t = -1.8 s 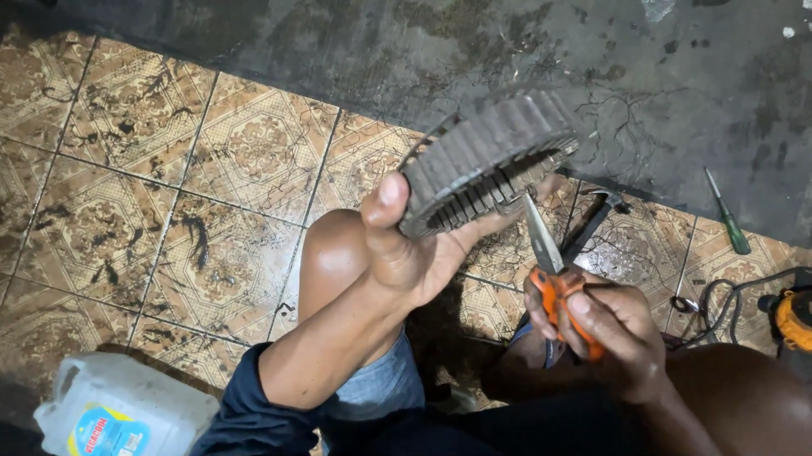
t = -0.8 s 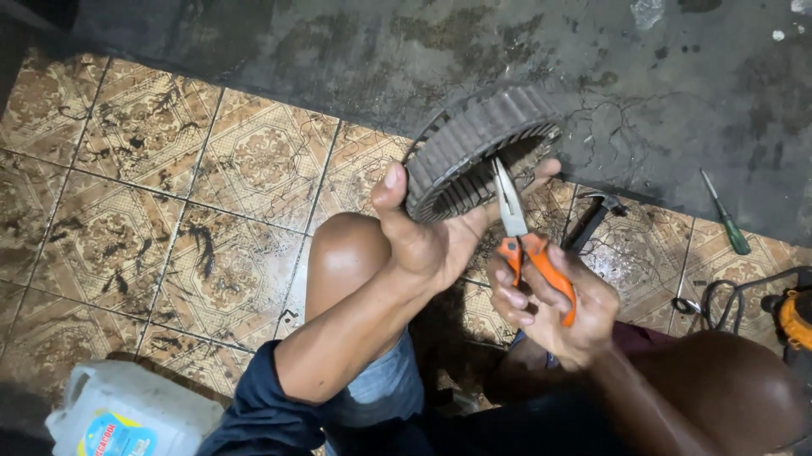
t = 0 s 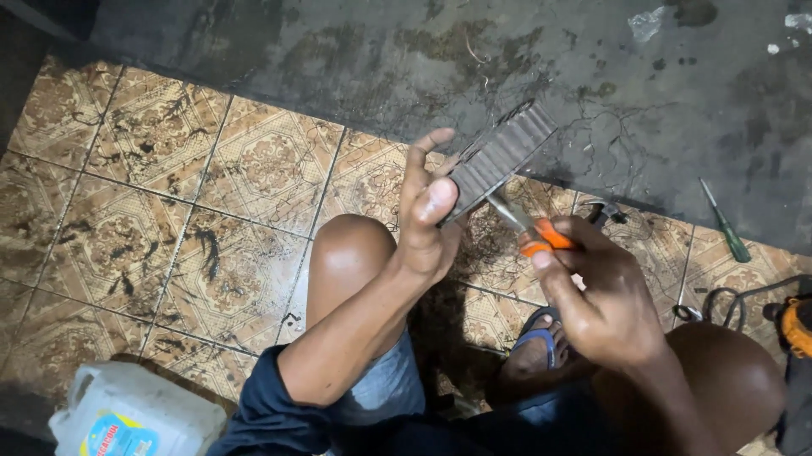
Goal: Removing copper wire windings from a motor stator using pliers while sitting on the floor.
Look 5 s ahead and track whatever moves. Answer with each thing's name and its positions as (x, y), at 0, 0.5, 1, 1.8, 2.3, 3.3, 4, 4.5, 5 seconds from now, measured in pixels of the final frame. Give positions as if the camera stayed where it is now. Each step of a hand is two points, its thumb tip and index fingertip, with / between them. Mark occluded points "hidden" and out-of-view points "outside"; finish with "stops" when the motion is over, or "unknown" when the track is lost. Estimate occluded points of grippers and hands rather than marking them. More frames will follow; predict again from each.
ring-shaped motor stator: (497, 160) (509, 181) (502, 178) (495, 169) (466, 147) (485, 157) (494, 178) (462, 157) (474, 172)
orange-handled needle-nose pliers: (533, 233) (531, 232) (514, 228) (511, 224) (514, 210) (530, 233) (533, 234) (501, 222) (509, 248)
left hand: (452, 195)/(449, 131) (464, 206)/(461, 137) (441, 196)/(453, 140) (453, 200)/(479, 126) (388, 150)/(479, 120) (427, 198)/(444, 103) (445, 225)/(460, 106) (393, 189)/(451, 124) (417, 215)/(445, 112)
right hand: (542, 263)/(536, 262) (536, 246)/(524, 256) (545, 220)/(524, 252) (505, 246)/(512, 263) (540, 205)/(520, 249) (529, 258)/(514, 270) (578, 246)/(517, 230) (496, 245)/(494, 233) (531, 265)/(482, 247)

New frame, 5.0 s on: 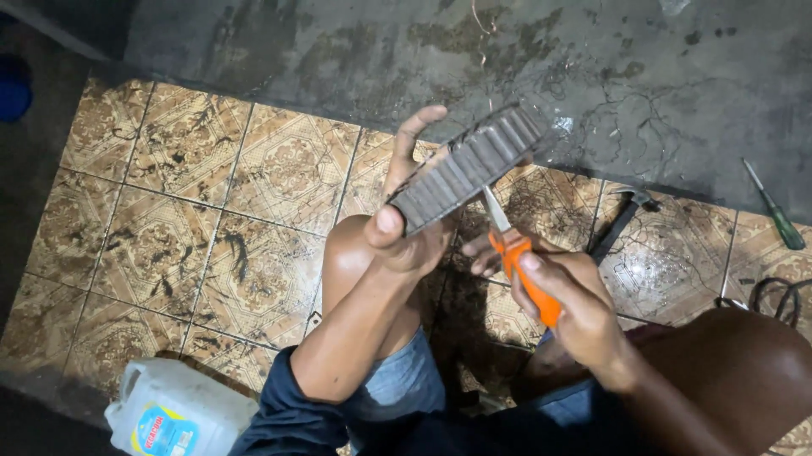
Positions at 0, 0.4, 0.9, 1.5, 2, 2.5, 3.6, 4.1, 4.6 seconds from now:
ring-shaped motor stator: (466, 168) (452, 152) (497, 184) (502, 196) (506, 210) (458, 180) (519, 240) (531, 252) (493, 239)
orange-handled needle-nose pliers: (510, 244) (517, 243) (543, 242) (545, 263) (535, 246) (544, 251) (556, 271) (533, 266) (563, 270)
left hand: (402, 217)/(437, 105) (399, 204)/(429, 103) (508, 247)/(402, 119) (515, 266)/(410, 127) (508, 283)/(412, 136) (376, 235)/(433, 125) (526, 318)/(422, 166) (527, 327)/(444, 180) (431, 313)/(429, 158)
right hand: (533, 262)/(483, 244) (521, 267)/(504, 274) (545, 273)/(547, 305) (574, 290)/(574, 281) (587, 275)/(572, 281) (585, 261)/(549, 289) (603, 307)/(586, 288) (561, 282)/(529, 255) (545, 280)/(548, 267)

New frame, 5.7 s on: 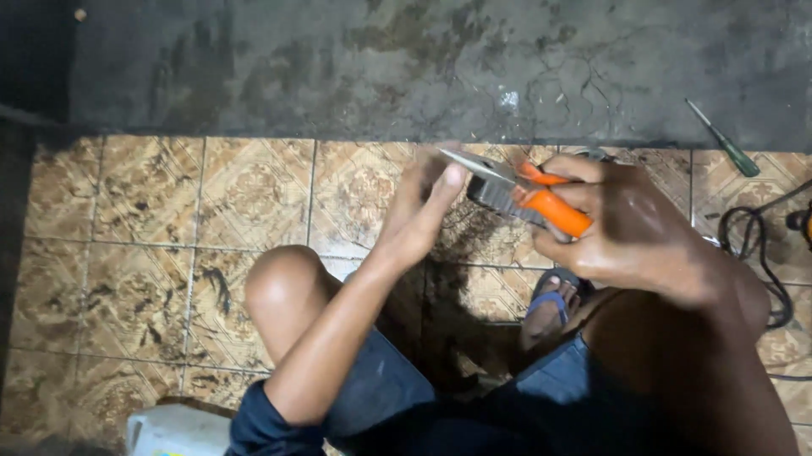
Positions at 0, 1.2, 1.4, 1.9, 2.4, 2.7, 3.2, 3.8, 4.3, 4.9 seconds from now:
ring-shaped motor stator: (501, 196) (406, 147) (416, 156) (385, 152) (377, 167) (389, 167) (399, 178) (394, 161) (410, 197) (504, 193)
orange-handled needle-nose pliers: (525, 187) (488, 232) (480, 222) (460, 220) (517, 241) (508, 242) (500, 239) (491, 218) (546, 234) (645, 116)
left hand: (460, 185)/(459, 156) (324, 198)/(416, 128) (343, 193)/(408, 153) (304, 192)/(402, 117) (288, 219)/(369, 131) (297, 216)/(378, 128) (313, 233)/(388, 133) (305, 194)/(399, 147) (341, 251)/(384, 140) (543, 267)/(419, 154)
right hand: (547, 224)/(561, 217) (531, 229)/(489, 234) (517, 221)/(471, 226) (460, 245)/(455, 236) (556, 248)/(517, 252) (546, 246)/(514, 262) (535, 247)/(488, 252) (509, 233)/(496, 240) (571, 257)/(560, 253) (556, 189)/(594, 211)

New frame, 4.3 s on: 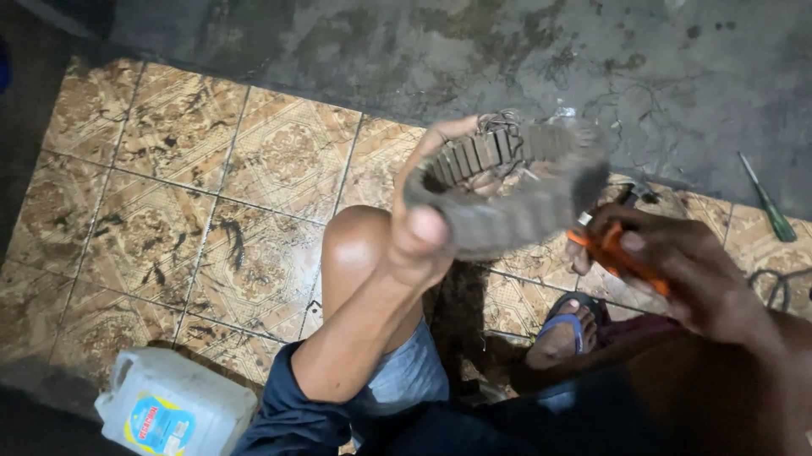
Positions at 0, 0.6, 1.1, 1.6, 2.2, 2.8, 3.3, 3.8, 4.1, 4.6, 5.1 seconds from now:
ring-shaped motor stator: (507, 187) (586, 201) (561, 253) (541, 195) (486, 154) (533, 199) (518, 180) (540, 204) (518, 183) (542, 209) (527, 200)
orange-handled needle-nose pliers: (604, 250) (757, 146) (577, 218) (753, 238) (622, 270) (597, 267) (592, 258) (574, 262) (567, 265) (566, 273) (546, 261)
left hand: (431, 231)/(482, 125) (606, 282)/(509, 146) (549, 239)/(564, 225) (463, 204)/(543, 177) (406, 210)/(507, 131) (465, 237)/(519, 150) (431, 197)/(532, 175) (475, 216)/(526, 160) (440, 192)/(539, 172) (481, 222)/(538, 173) (485, 230)/(526, 153)
right hand: (628, 277)/(616, 271) (638, 206)/(680, 233) (588, 265)/(584, 227) outside (655, 304)/(629, 318) (601, 298)/(588, 281) (606, 282)/(591, 285) (587, 283)/(563, 283) (573, 295)/(562, 294) (572, 292)/(559, 287) (534, 280)/(526, 286)

